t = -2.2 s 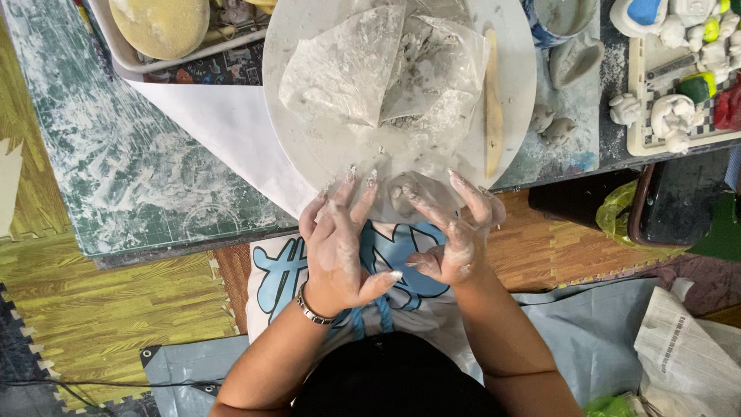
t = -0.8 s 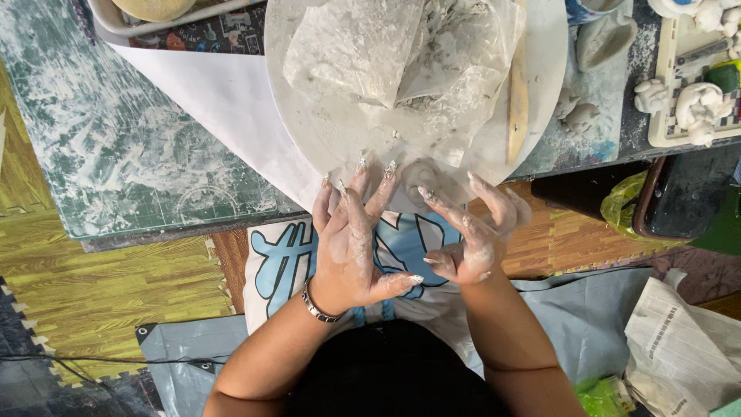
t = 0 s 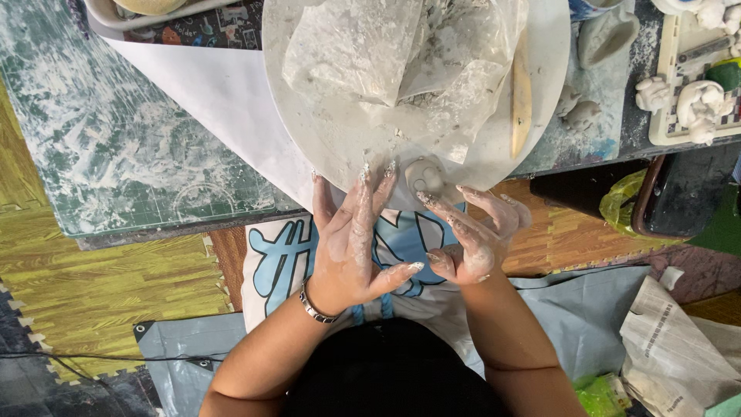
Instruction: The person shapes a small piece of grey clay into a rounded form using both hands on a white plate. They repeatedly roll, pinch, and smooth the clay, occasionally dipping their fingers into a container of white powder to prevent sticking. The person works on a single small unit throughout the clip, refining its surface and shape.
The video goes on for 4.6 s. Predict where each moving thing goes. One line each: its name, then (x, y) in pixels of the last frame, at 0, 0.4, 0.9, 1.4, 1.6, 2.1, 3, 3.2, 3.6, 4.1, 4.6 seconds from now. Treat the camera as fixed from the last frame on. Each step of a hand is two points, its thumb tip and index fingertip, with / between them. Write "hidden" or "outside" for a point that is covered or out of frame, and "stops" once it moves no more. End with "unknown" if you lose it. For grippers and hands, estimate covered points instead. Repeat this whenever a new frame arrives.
small rounded grey clay figure: (425, 177) (425, 177) (426, 178) (427, 175) (428, 175) (427, 177) (426, 178) (429, 176) (440, 172) stops
left hand: (421, 266)/(363, 178) (421, 262)/(363, 178) (422, 263)/(365, 178) (429, 267)/(373, 186) (429, 265)/(373, 184) (429, 266)/(378, 185) (427, 272)/(353, 193) (446, 267)/(389, 196) (442, 274)/(385, 188) (434, 274)/(374, 171) (437, 271)/(377, 168)
right hand: (426, 252)/(445, 204) (439, 246)/(455, 199) (426, 247)/(448, 200) (424, 239)/(439, 194) (434, 234)/(450, 194) (421, 240)/(447, 203) (423, 249)/(481, 203) (427, 241)/(487, 194) (424, 237)/(485, 190) (434, 238)/(513, 192) (418, 232)/(454, 173)

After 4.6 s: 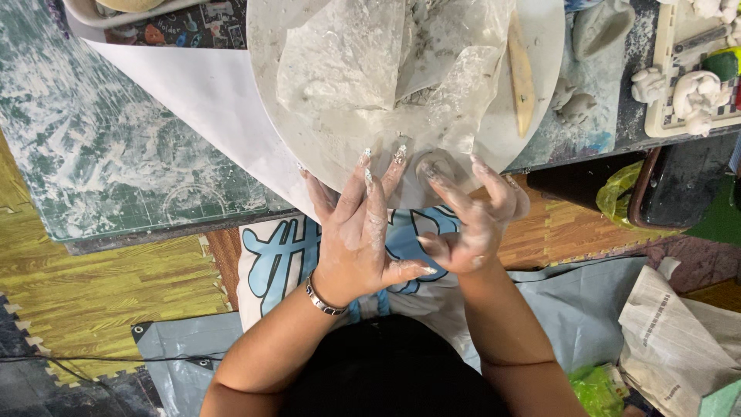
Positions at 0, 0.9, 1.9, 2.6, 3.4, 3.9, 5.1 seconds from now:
round white plate: (405, 56) (407, 59) (415, 62) (412, 60) (414, 69) stops
small rounded grey clay figure: (435, 173) (424, 178) (429, 176) (429, 175) (428, 183) (420, 181) (426, 188)
left hand: (436, 273)/(372, 171) (423, 269)/(369, 178) (423, 266)/(364, 153) (421, 274)/(365, 154) (422, 267)/(365, 156) (417, 265)/(360, 153) (406, 265)/(348, 152)
right hand: (415, 234)/(450, 174) (416, 245)/(484, 209) (414, 247)/(482, 224) (403, 233)/(438, 167) (418, 255)/(478, 219) (414, 248)/(484, 214) (423, 240)/(491, 192)

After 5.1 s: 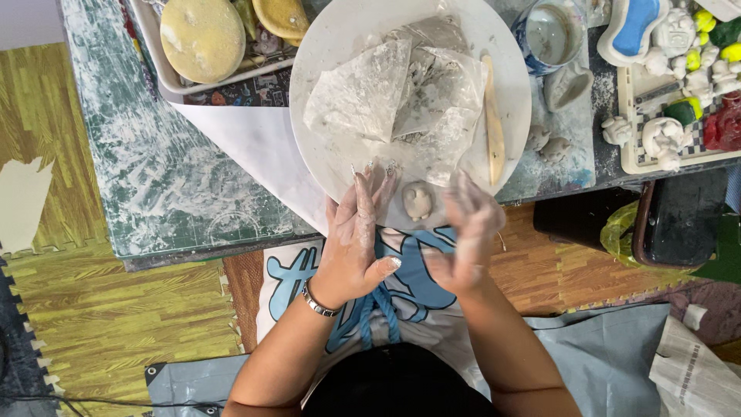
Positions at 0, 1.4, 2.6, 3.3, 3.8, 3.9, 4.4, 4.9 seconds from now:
small rounded grey clay figure: (418, 200) (418, 201) (426, 192) (386, 196) stops
left hand: (402, 264)/(356, 172) (406, 262)/(359, 171) (407, 266)/(366, 176) (360, 246)/(331, 165) (382, 252)/(343, 178) (386, 254)/(346, 180) (389, 248)/(376, 201) (376, 234)/(355, 190)
right hand: (418, 246)/(468, 200) (415, 253)/(457, 237) (401, 240)/(458, 196) (463, 227)/(496, 188) (454, 214)/(474, 181) (454, 213)/(467, 183) (458, 209)/(471, 185) (467, 214)/(476, 186)

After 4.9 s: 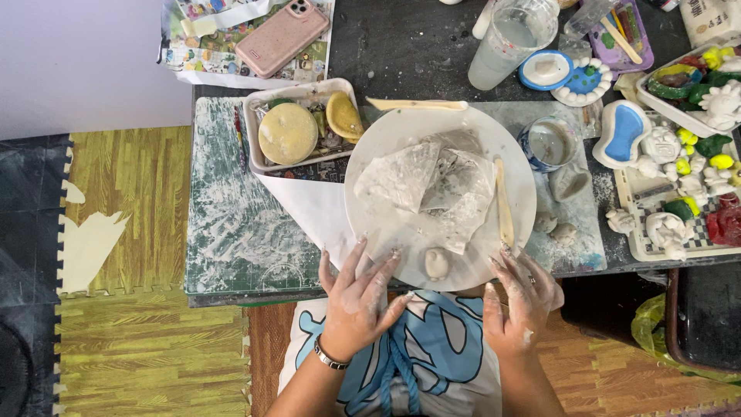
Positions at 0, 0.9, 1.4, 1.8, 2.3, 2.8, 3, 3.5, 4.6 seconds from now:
small pinch of grey clay: hidden hidden hidden (457, 197) (440, 249) (435, 238) (440, 226) (438, 203) (436, 220)
left hand: (409, 296)/(394, 256) (389, 285)/(373, 248) (388, 283)/(370, 246) (385, 283)/(371, 255) (428, 251)/(433, 253) (423, 241)/(433, 247) (431, 230)/(441, 233) (436, 212)/(442, 220) (428, 220)/(436, 230)
right hand: (489, 284)/(495, 260) (446, 210)/(450, 200) (451, 205)/(456, 194) (457, 206)/(461, 203) (446, 265)/(456, 246) (439, 255)/(447, 227) (442, 235)/(447, 220) (443, 208)/(449, 204) (437, 237)/(442, 221)

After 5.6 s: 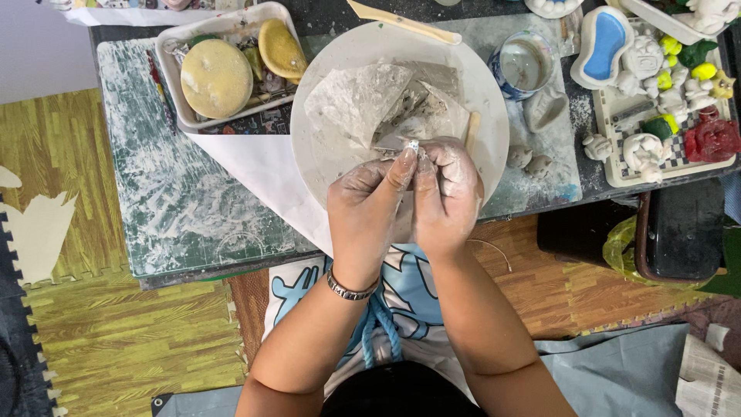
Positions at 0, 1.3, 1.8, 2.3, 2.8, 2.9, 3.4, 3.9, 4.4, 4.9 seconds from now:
small pinch of grey clay: (417, 154) (489, 103) hidden hidden hidden hidden (420, 185) (425, 239) (455, 185) (451, 175)
left hand: (407, 160)/(413, 169) (423, 169)/(433, 136) (352, 183)/(337, 151) (389, 201)/(343, 135) (389, 200)/(346, 133) (389, 199)/(347, 136) (376, 207)/(381, 182) (427, 254)/(419, 234) (408, 181)/(413, 161) (424, 191)/(424, 135)
right hand: (421, 158)/(414, 150) (500, 100)/(496, 93) outside outside unknown

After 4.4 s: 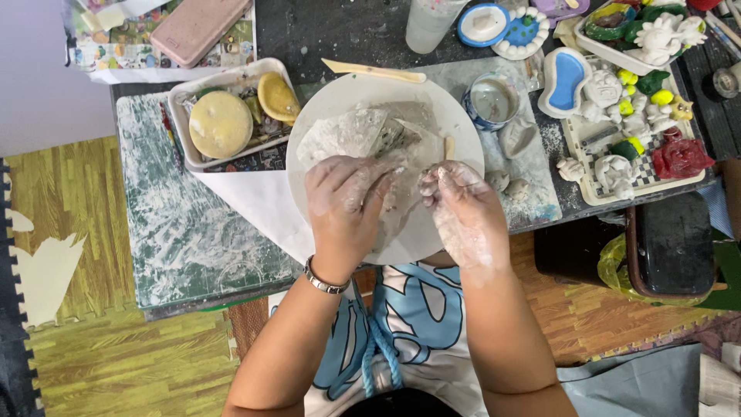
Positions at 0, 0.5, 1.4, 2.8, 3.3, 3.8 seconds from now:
small pinch of grey clay: (431, 185) (428, 178) (414, 202) (399, 260) (422, 320) (427, 351)
left hand: (386, 182)/(388, 163) (403, 191)/(396, 141) (420, 207)/(411, 189) (400, 266)/(406, 267) (428, 324)/(429, 288) (439, 364)/(436, 319)
right hand: (446, 175)/(435, 170) (435, 176)/(433, 169) (429, 208)/(414, 194) (396, 274)/(413, 258) (428, 347)/(427, 316) (440, 373)/(434, 346)

